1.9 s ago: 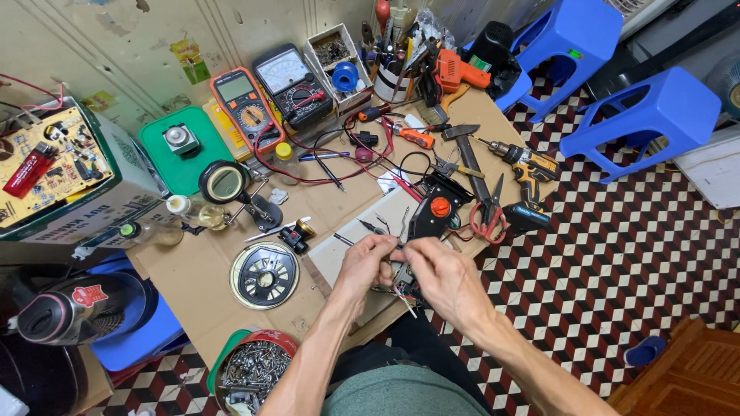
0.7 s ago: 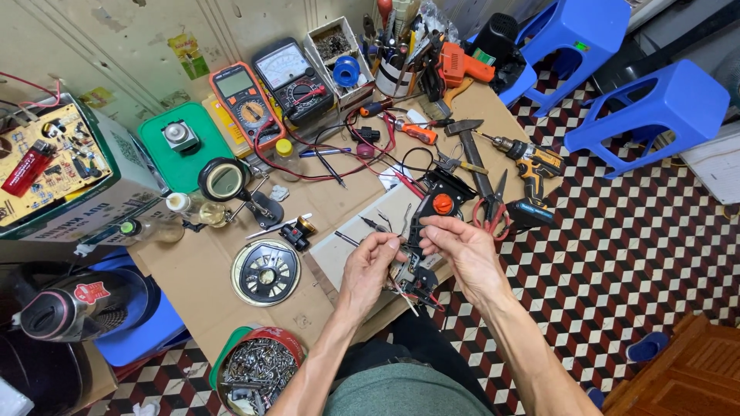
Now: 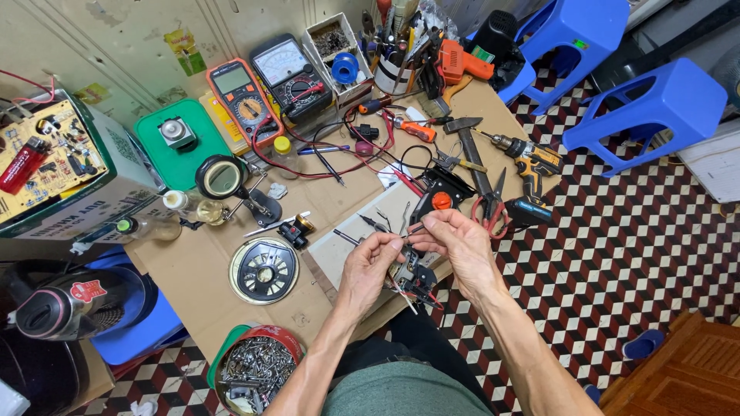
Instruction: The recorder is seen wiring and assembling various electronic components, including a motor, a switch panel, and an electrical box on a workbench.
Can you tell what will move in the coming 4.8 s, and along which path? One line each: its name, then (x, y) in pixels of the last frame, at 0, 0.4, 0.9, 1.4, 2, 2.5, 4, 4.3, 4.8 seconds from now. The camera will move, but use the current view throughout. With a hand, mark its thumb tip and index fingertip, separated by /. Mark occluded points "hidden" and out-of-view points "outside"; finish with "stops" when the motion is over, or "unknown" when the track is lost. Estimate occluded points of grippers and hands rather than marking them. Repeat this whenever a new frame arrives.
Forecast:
thin motor lead wires: (404, 237) (404, 237) (404, 237) (406, 236) (404, 239) (406, 240) (414, 254) stops
left hand: (398, 244)/(404, 243) (397, 244)/(404, 244) (398, 244)/(404, 245) (398, 245)/(403, 241) (399, 253)/(396, 219) (401, 247)/(402, 242) (404, 250)/(404, 244) (408, 254)/(408, 250) (408, 254)/(410, 253)
right hand: (431, 219)/(424, 221) (431, 219)/(423, 220) (429, 221)/(421, 221) (424, 225)/(418, 226) (413, 240)/(421, 211) (420, 238)/(414, 232) (424, 275)/(419, 272) (429, 268)/(421, 268) (414, 262)/(412, 264)

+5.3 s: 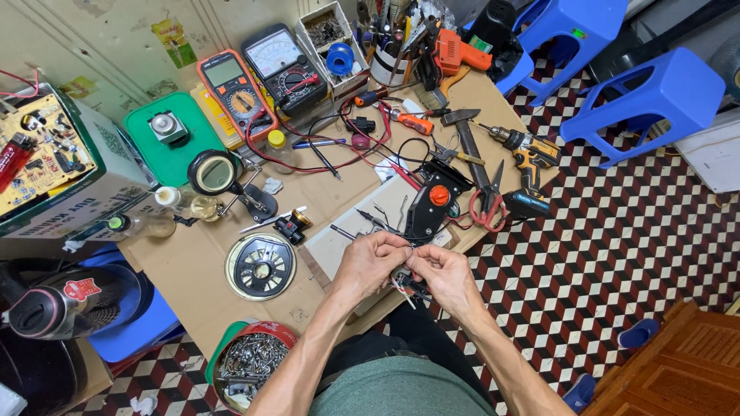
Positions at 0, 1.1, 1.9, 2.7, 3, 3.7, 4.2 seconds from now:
right hand: (411, 259)/(405, 260) (419, 245)/(422, 250) (421, 242)/(418, 254) (419, 243)/(423, 256) (423, 244)/(425, 258) (422, 257)/(420, 245) (423, 244)/(424, 255)

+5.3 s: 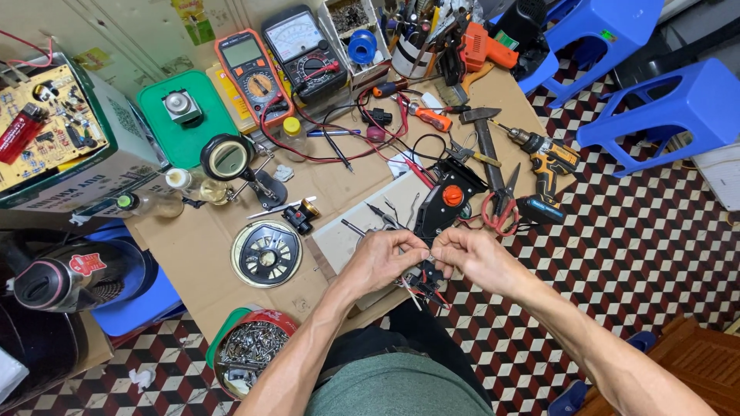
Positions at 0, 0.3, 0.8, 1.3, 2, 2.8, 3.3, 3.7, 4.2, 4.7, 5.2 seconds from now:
red-handled scissors: (504, 206) (504, 206) (504, 206) (504, 206) (504, 206) (508, 206) (493, 297) (451, 309) (448, 314) (443, 309) (445, 305)
thin motor lead wires: (430, 252) (430, 251) (429, 252) (429, 250) (428, 250) (422, 257) (419, 253) (413, 254) stops
left hand: (423, 256)/(422, 252) (422, 256)/(421, 257) (425, 256)/(422, 254) (423, 254)/(420, 256) (425, 256)/(421, 257) (420, 261)/(417, 261) (413, 256)/(416, 254) stops
right hand: (437, 253)/(435, 260) (438, 262)/(438, 243) (439, 254)/(438, 249) (437, 259)/(435, 245) (476, 229)/(468, 231) (496, 218)/(496, 222) (473, 303)/(486, 316) (430, 321)/(453, 330) (421, 325)/(450, 327) (419, 322)/(450, 324) (419, 320)/(450, 312)

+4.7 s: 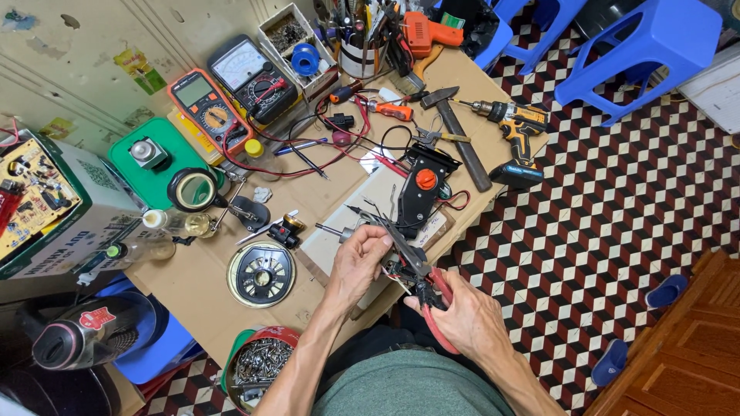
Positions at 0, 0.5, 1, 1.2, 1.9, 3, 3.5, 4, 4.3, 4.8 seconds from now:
red-handled scissors: (424, 283) (425, 279) (426, 279) (424, 278) (462, 142) stops
thin motor lead wires: (390, 239) (390, 239) (392, 239) (392, 239) (395, 238) (401, 229) (395, 234) stops
right hand: (409, 302)/(443, 298) (408, 299)/(440, 287) (409, 297)/(441, 289) (410, 294)/(440, 288) (461, 169)/(467, 159) (407, 232)/(400, 237) (399, 241)/(399, 235) (407, 236)/(401, 227) (397, 241)/(396, 224) (399, 240)/(403, 238)

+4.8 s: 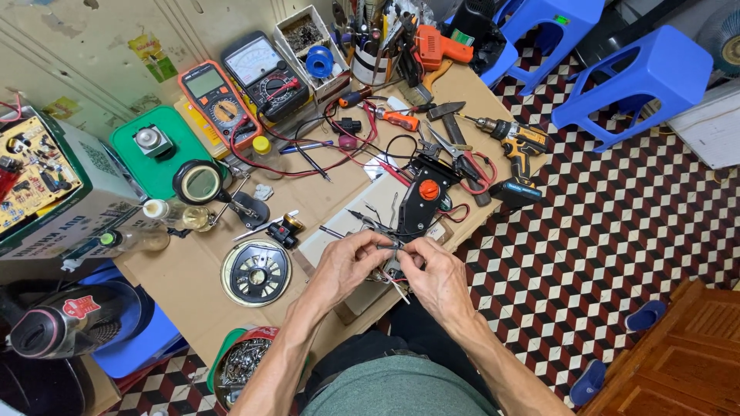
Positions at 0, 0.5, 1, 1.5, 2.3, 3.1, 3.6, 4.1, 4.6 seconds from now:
thin motor lead wires: (397, 246) (398, 248) (396, 252) (401, 252) (402, 253) (413, 292) stops
left hand: (386, 255)/(387, 246) (385, 253)/(388, 246) (387, 253)/(390, 252) (392, 253)/(391, 251) (391, 255)/(391, 250) (396, 304)/(378, 293) (435, 263)/(419, 265) (431, 241)/(408, 250) (421, 230)/(421, 234)
right hand: (403, 256)/(407, 255) (405, 259)/(407, 254) (404, 264)/(403, 255) (410, 268)/(409, 268) (413, 263)/(409, 259) (468, 222)/(464, 195) (442, 170)/(439, 149) (444, 174)/(442, 172) (449, 183)/(447, 179)

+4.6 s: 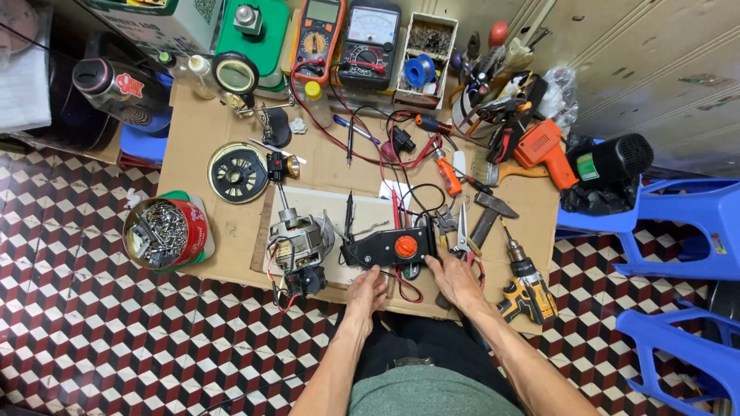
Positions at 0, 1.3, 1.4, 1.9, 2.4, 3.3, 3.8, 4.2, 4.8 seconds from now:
black switch panel with orange knob: (394, 247) (383, 244) (383, 244) (383, 244) (389, 242) (401, 229) (381, 180) (369, 187) (381, 209)
left hand: (377, 269)/(379, 273) (227, 326)/(242, 319) (198, 328)/(235, 324) (218, 279)/(223, 265) (262, 251)/(247, 239) (407, 258)/(399, 213) (391, 210)/(358, 185) (382, 218)/(347, 192) (390, 239)/(358, 205)
right hand: (430, 259)/(437, 256) (425, 253)/(430, 276) (442, 226)/(439, 245) (425, 200)/(434, 188) (426, 225)/(437, 226) (467, 221)/(461, 218) (409, 244)/(410, 239) (445, 231)/(444, 227) (415, 201)/(420, 185)

